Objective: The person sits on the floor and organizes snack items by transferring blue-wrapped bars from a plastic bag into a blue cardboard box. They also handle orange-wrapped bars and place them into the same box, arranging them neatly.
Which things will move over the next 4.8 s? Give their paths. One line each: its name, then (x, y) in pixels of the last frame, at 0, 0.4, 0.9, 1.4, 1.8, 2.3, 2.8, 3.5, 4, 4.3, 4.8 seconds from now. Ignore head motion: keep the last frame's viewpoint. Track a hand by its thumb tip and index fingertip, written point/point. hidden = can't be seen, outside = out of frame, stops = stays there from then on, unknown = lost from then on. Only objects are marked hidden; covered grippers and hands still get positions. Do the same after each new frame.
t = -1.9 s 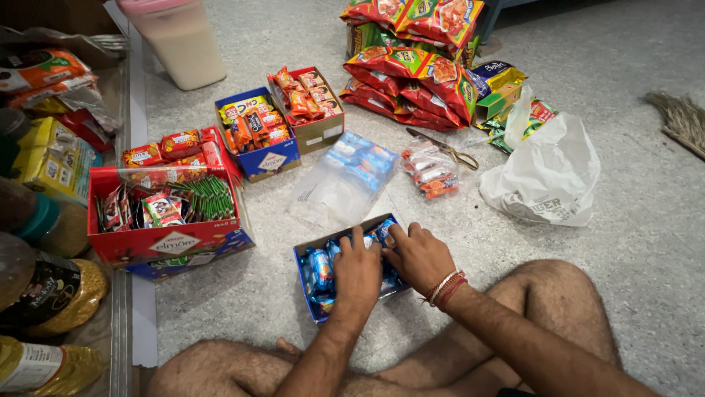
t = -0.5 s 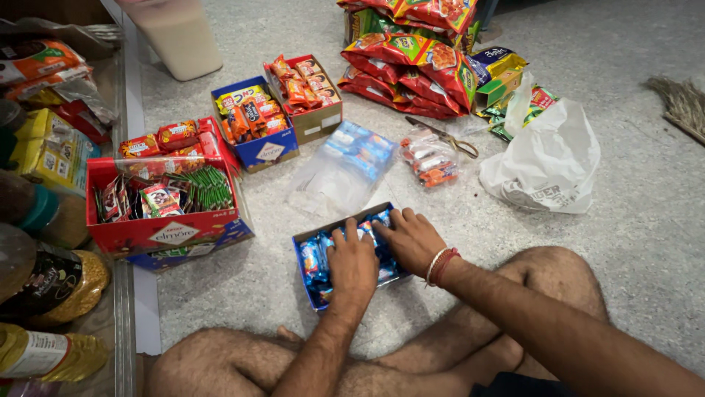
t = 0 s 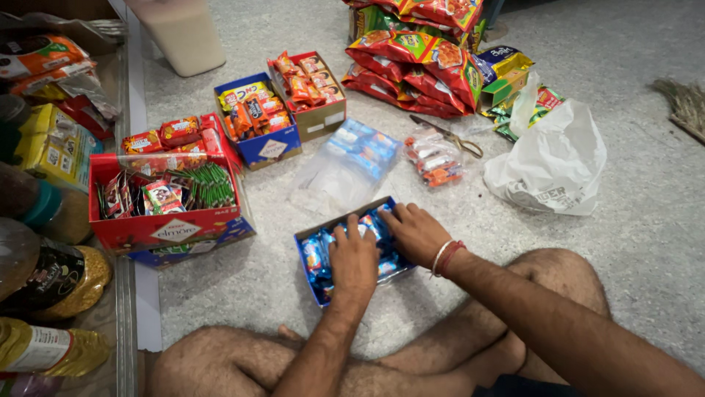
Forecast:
blue-wrapped snack bar: (315, 256) (315, 256) (324, 246) (332, 238) (337, 233) (356, 229) (361, 246) (356, 253) (345, 262) (338, 271) (333, 276)
left hand: (378, 252)/(368, 235) (364, 248)/(362, 242) (339, 259)/(327, 244) (361, 262)/(346, 234) (363, 250)/(347, 243) (339, 227)/(348, 218) (316, 232)/(311, 226) (334, 240)/(330, 241) (313, 237)/(306, 237) (312, 244)/(306, 242) (312, 249)/(308, 244)
right hand: (396, 236)/(382, 211) (396, 238)/(385, 209) (387, 245)/(381, 221) (385, 246)/(378, 220) (386, 245)/(378, 218) (358, 238)/(360, 218) (367, 247)/(360, 235) (363, 266)/(354, 240) (355, 269)/(342, 250) (351, 284)/(338, 262) (344, 278)/(342, 260)

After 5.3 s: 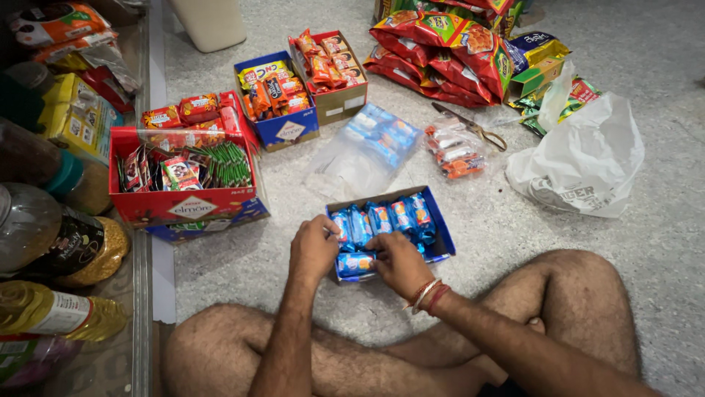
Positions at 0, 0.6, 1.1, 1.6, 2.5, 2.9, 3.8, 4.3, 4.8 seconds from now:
clear plastic bag: (365, 153) (365, 153) (362, 147) (362, 152) (359, 131) (356, 126) (387, 127) stops
left hand: (335, 236)/(332, 230) (320, 196)/(320, 193) (328, 169)/(326, 173) (334, 162)/(333, 168) (317, 180)/(318, 180) (320, 180)/(322, 175) (341, 182)/(339, 168) (344, 191)/(338, 159) (314, 171)/(326, 179)
right hand: (371, 265)/(370, 248) (413, 225)/(411, 196) (405, 128)/(410, 114) (401, 122)/(407, 127) (384, 86)/(390, 80) (374, 69)/(381, 62) (396, 100)/(397, 74) (367, 174)/(365, 160) (351, 189)/(352, 181)

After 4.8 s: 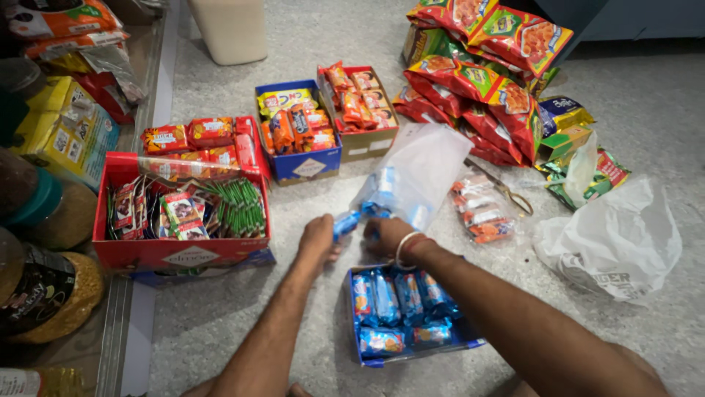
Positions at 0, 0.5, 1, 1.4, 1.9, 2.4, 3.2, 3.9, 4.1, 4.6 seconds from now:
blue-wrapped snack bar: (346, 224) (353, 234) (373, 277) (391, 304) (395, 310) (394, 310) (403, 313) (448, 307) (474, 328) (470, 332)
blue-wrapped snack bar: (374, 233) (409, 248) (436, 329) (425, 335) (425, 336) (421, 336) (422, 339) (428, 335) stops
left hand: (328, 220)/(338, 228) (344, 230)/(359, 235) (374, 281)/(378, 284) (397, 312)/(393, 311) (404, 321)/(399, 316) (405, 319)/(397, 315) (411, 326)/(403, 319) (442, 353)/(429, 307) (437, 355)/(435, 337) (427, 366)/(429, 344)
right hand: (367, 246)/(368, 236) (429, 258)/(422, 233) (451, 354)/(439, 321) (436, 345)/(429, 324) (438, 347)/(436, 327) (452, 355)/(443, 350) (446, 350)/(442, 334) (466, 331)/(465, 301) (494, 344)/(481, 328) (497, 350)/(482, 348)

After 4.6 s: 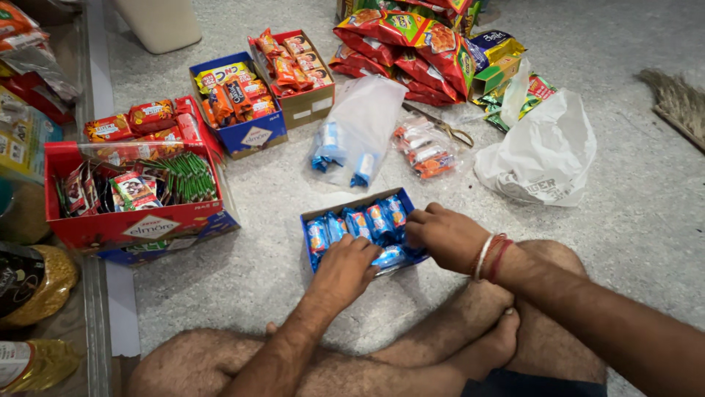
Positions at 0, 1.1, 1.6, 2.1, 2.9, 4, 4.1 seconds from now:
clear plastic bag: (358, 129) (358, 129) (358, 129) (358, 129) (344, 111) (392, 86) (392, 96)
left hand: (377, 272)/(377, 254) (375, 271)/(374, 256) (355, 237)/(353, 218) (316, 187)/(313, 177) (349, 164)/(339, 129) (324, 184)/(314, 164) (313, 179)/(308, 167)
right hand: (430, 244)/(418, 245) (415, 228)/(409, 220) (407, 212)/(410, 209) (366, 150)/(379, 138) (356, 100)/(357, 109) (418, 71)/(406, 81) (396, 94)/(411, 102)

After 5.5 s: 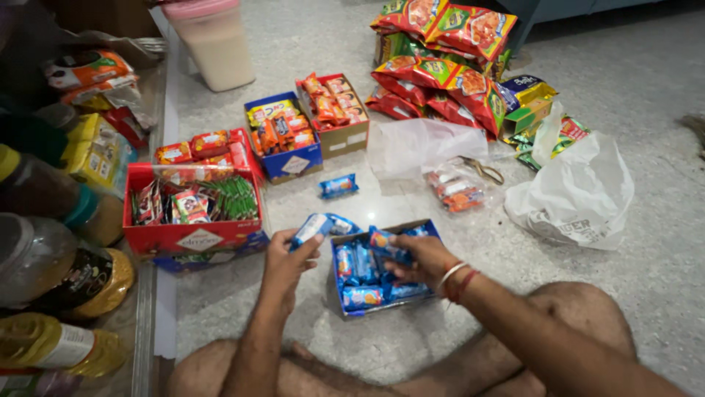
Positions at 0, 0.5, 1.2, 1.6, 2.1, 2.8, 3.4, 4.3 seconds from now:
blue-wrapped snack bar: (311, 230) (310, 234) (369, 242) (387, 241) (378, 255) (376, 258) (375, 254) (376, 250)
blue-wrapped snack bar: (389, 247) (351, 260) hidden hidden (360, 261) (352, 260) (354, 258) (355, 253)
left hand: (317, 239)/(304, 232) (319, 240)/(305, 236) (380, 263)/(356, 241) (379, 268)/(373, 250) (366, 283)/(355, 235) (364, 279)/(344, 233) (368, 285)/(350, 238) (333, 233)/(342, 207)
right hand: (393, 242)/(386, 249) (358, 255)/(374, 250) (378, 232)/(376, 243) (384, 238)/(391, 233) (376, 268)/(384, 242) (376, 271)/(377, 241) (377, 264)/(381, 236) (342, 188)/(330, 166)

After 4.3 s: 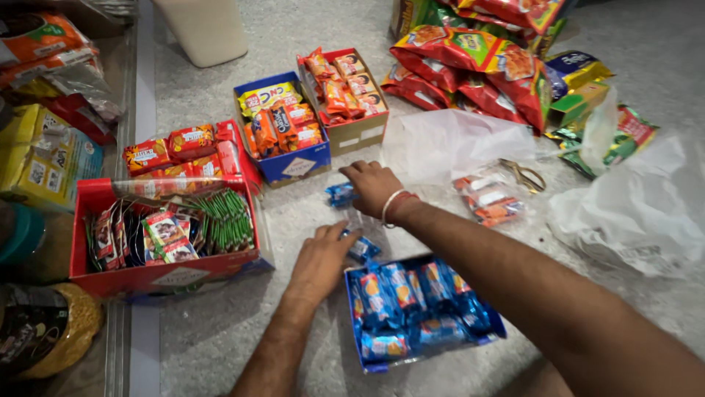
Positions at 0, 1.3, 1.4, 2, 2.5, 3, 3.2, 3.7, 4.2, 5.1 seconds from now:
blue cardboard box: (422, 312) (422, 312) (422, 312) (422, 312) (422, 312) (422, 312) (422, 312) (424, 312) (385, 286) (367, 273)
blue-wrapped snack bar: (376, 297) (376, 297) (376, 297) (376, 297) (385, 314) (395, 340) (401, 357) outside stops
blue-wrapped snack bar: (361, 247) (360, 329) (392, 345) (472, 370) outside stops
blue-wrapped snack bar: (343, 194) (449, 326) (462, 344) (485, 344) (507, 344) (513, 375) (521, 387) outside stops
left hand: (348, 260)/(359, 229) (356, 268)/(359, 256) (378, 278)/(380, 263) (436, 317)/(414, 269) (388, 292)/(372, 264) (394, 334)/(371, 267) (390, 339)/(369, 266) (377, 345)/(345, 287) (331, 319)/(325, 289) (336, 287)/(306, 248)
right hand: (358, 200)/(344, 173) (433, 280)/(443, 256) (438, 286)/(444, 262) (441, 308)/(442, 274) (462, 287)/(483, 253) (461, 313)/(465, 267) (464, 314)/(463, 270) (483, 295)/(488, 269) (448, 272)/(443, 254) (382, 281)/(402, 238)

